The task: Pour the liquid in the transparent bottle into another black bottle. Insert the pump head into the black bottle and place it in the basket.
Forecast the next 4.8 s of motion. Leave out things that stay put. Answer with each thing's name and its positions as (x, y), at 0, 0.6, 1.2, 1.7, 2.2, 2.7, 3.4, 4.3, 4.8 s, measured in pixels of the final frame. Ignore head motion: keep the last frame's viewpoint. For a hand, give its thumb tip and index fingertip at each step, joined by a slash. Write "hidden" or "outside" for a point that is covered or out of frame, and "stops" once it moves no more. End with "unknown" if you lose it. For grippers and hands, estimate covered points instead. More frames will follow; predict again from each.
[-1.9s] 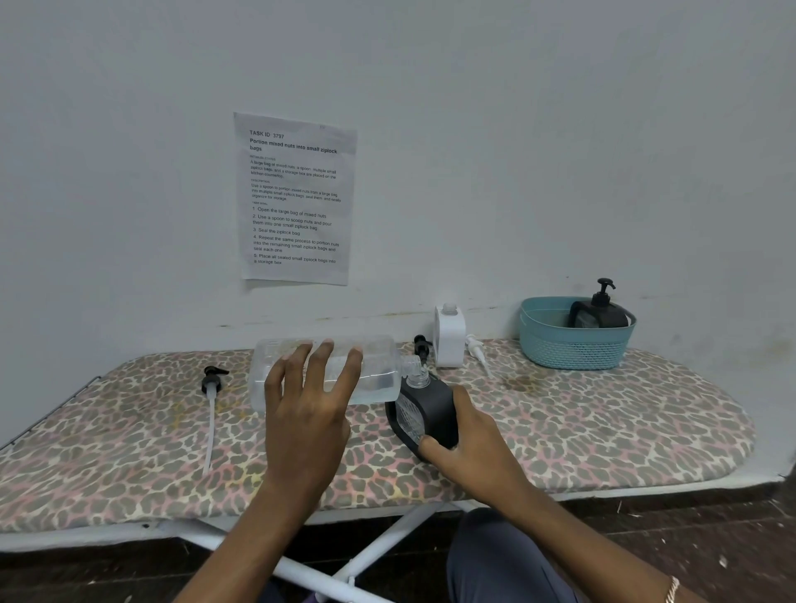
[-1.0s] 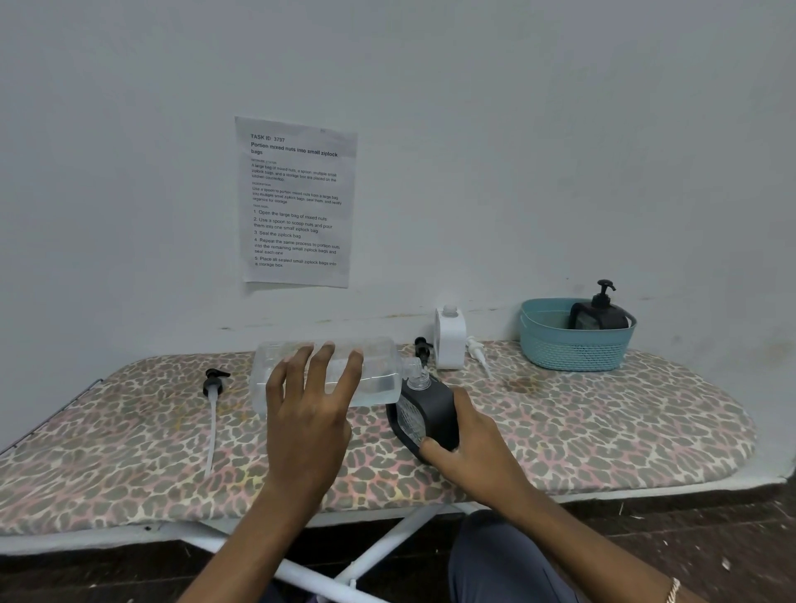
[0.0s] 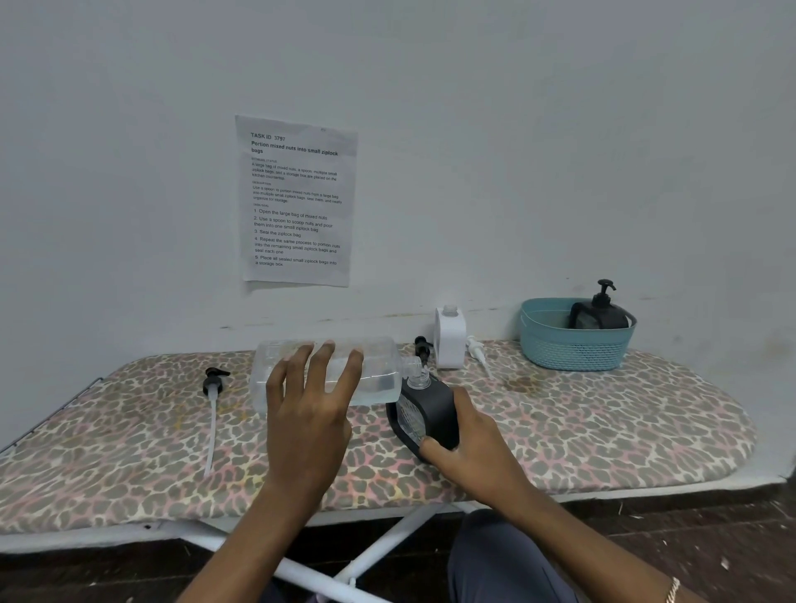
large transparent bottle: (331, 374) (330, 373) (330, 373) (331, 373) (330, 372) (326, 373) (297, 357) (295, 379) (292, 382)
black dispenser bottle: (424, 414) (423, 414) (423, 414) (423, 414) (424, 414) (419, 413) (403, 407) (401, 404) (401, 410)
left hand: (308, 415)/(340, 359) (306, 415)/(339, 358) (305, 414)/(339, 358) (306, 414)/(340, 358) (308, 413)/(339, 357) (310, 409)/(335, 352) (314, 378)/(289, 361) (335, 389)/(278, 363) (374, 373)/(312, 335)
right hand: (421, 438)/(431, 400) (421, 438)/(433, 405) (421, 439)/(433, 403) (421, 438)/(432, 405) (421, 437)/(432, 404) (417, 432)/(428, 399) (400, 428)/(413, 393) (389, 431)/(414, 397) (413, 403)/(428, 379)

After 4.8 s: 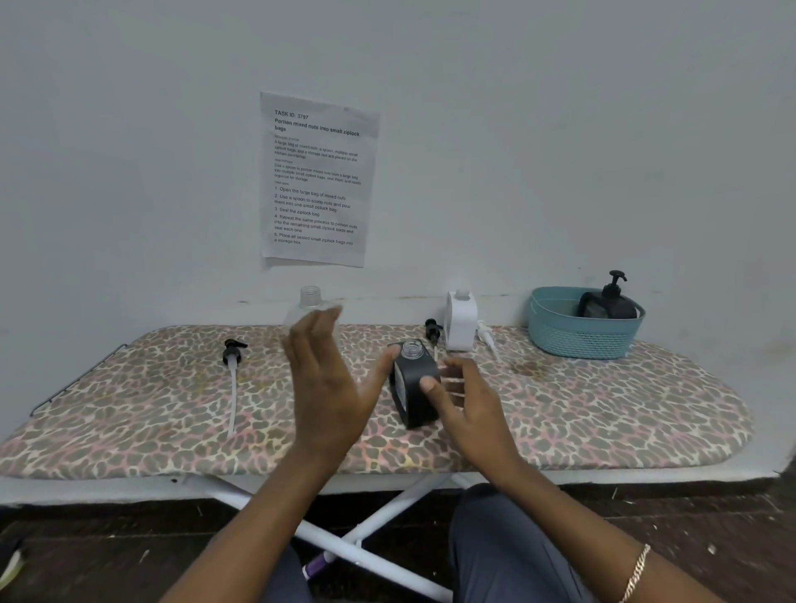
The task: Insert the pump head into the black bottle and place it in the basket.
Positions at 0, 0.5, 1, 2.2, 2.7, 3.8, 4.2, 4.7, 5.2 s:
black pump head: (433, 331) (433, 331) hidden (421, 278) (416, 330) (411, 342) stops
left hand: (392, 349)/(335, 311) (456, 399)/(384, 350) (434, 399)/(393, 343) (414, 408)/(398, 378) stops
right hand: (427, 378)/(441, 358) (425, 304)/(431, 309) (422, 313)/(417, 313) (432, 287)/(425, 272) (425, 341)/(419, 321) (413, 358)/(409, 336) stops

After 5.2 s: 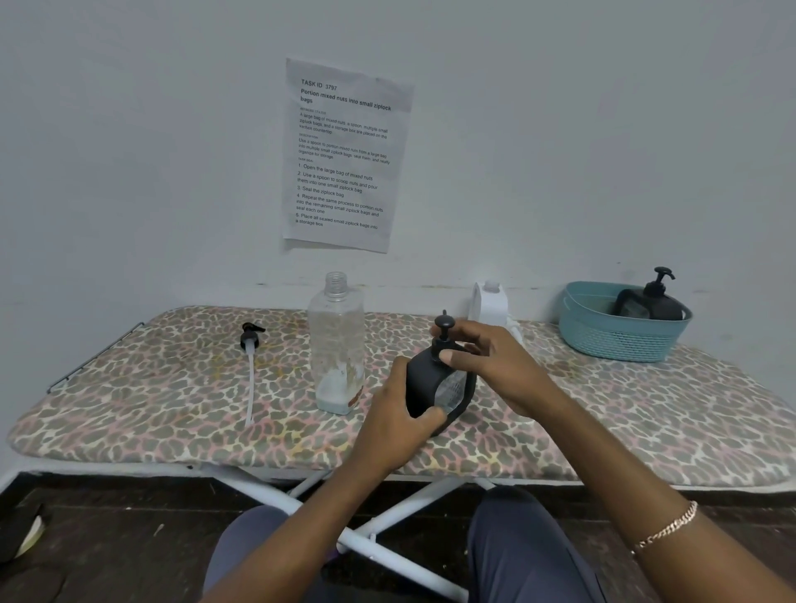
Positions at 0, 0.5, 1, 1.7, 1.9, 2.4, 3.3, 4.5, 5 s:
black dispenser bottle: (440, 388) (442, 387) (442, 387) (441, 389) (440, 389) (440, 389) (446, 380) (627, 244) (626, 299)
black pump head: (443, 338) (444, 338) (445, 337) (445, 339) (445, 338) (444, 338) (449, 335) (636, 202) (627, 269)
left hand: (441, 403)/(426, 376) (442, 402)/(426, 376) (443, 403)/(428, 373) (443, 407)/(430, 376) (442, 405)/(431, 375) (442, 405)/(430, 375) (454, 411)/(442, 384) (622, 266)/(612, 241) (622, 312)/(614, 298)
right hand: (441, 352)/(433, 330) (437, 353)/(436, 326) (437, 354)/(437, 335) (441, 359)/(439, 335) (440, 358)/(440, 334) (439, 357)/(441, 333) (418, 372)/(453, 378) (620, 243)/(635, 245) (619, 298)/(640, 310)

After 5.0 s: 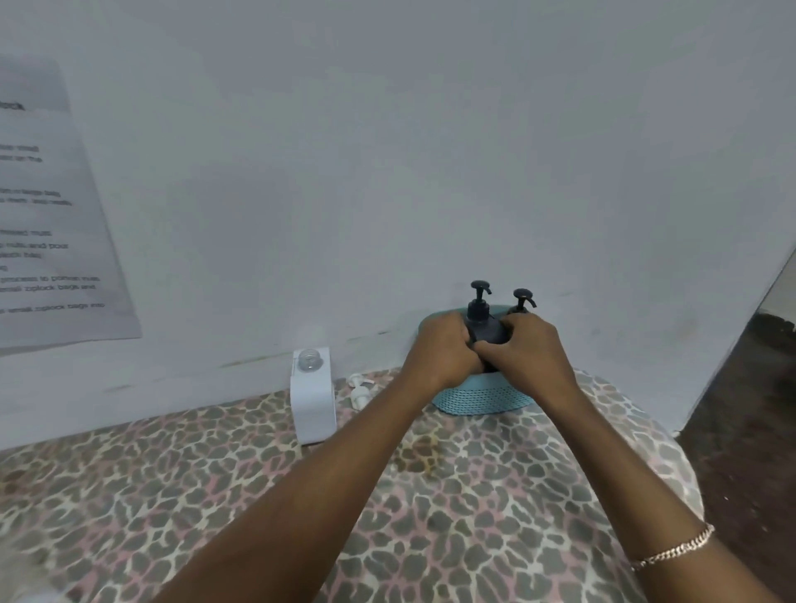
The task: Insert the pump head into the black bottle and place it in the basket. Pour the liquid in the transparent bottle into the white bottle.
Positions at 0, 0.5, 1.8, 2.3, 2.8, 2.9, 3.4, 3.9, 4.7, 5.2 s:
large transparent bottle: (19, 582) (19, 582) (19, 582) (19, 582) (19, 582) (19, 582) (19, 582) (19, 582) (1, 566) (73, 556)
white dispenser bottle: (312, 395) (312, 395) (312, 395) (312, 395) (312, 395) (312, 395) (290, 418) (219, 536) (221, 557) (202, 593)
left hand: (481, 364)/(467, 351) (470, 357)/(468, 348) (473, 354)/(469, 342) (450, 353)/(447, 339) (294, 439)/(295, 403) (260, 456)/(260, 418) (116, 580)/(109, 523) outside outside outside
right hand: (474, 345)/(500, 358) (490, 357)/(499, 364) (502, 357)/(490, 361) (471, 358)/(473, 330) (317, 408)/(347, 371) (286, 414)/(323, 382) (264, 442)/(306, 407) (185, 591)/(237, 505) outside/(234, 532) outside/(206, 582)

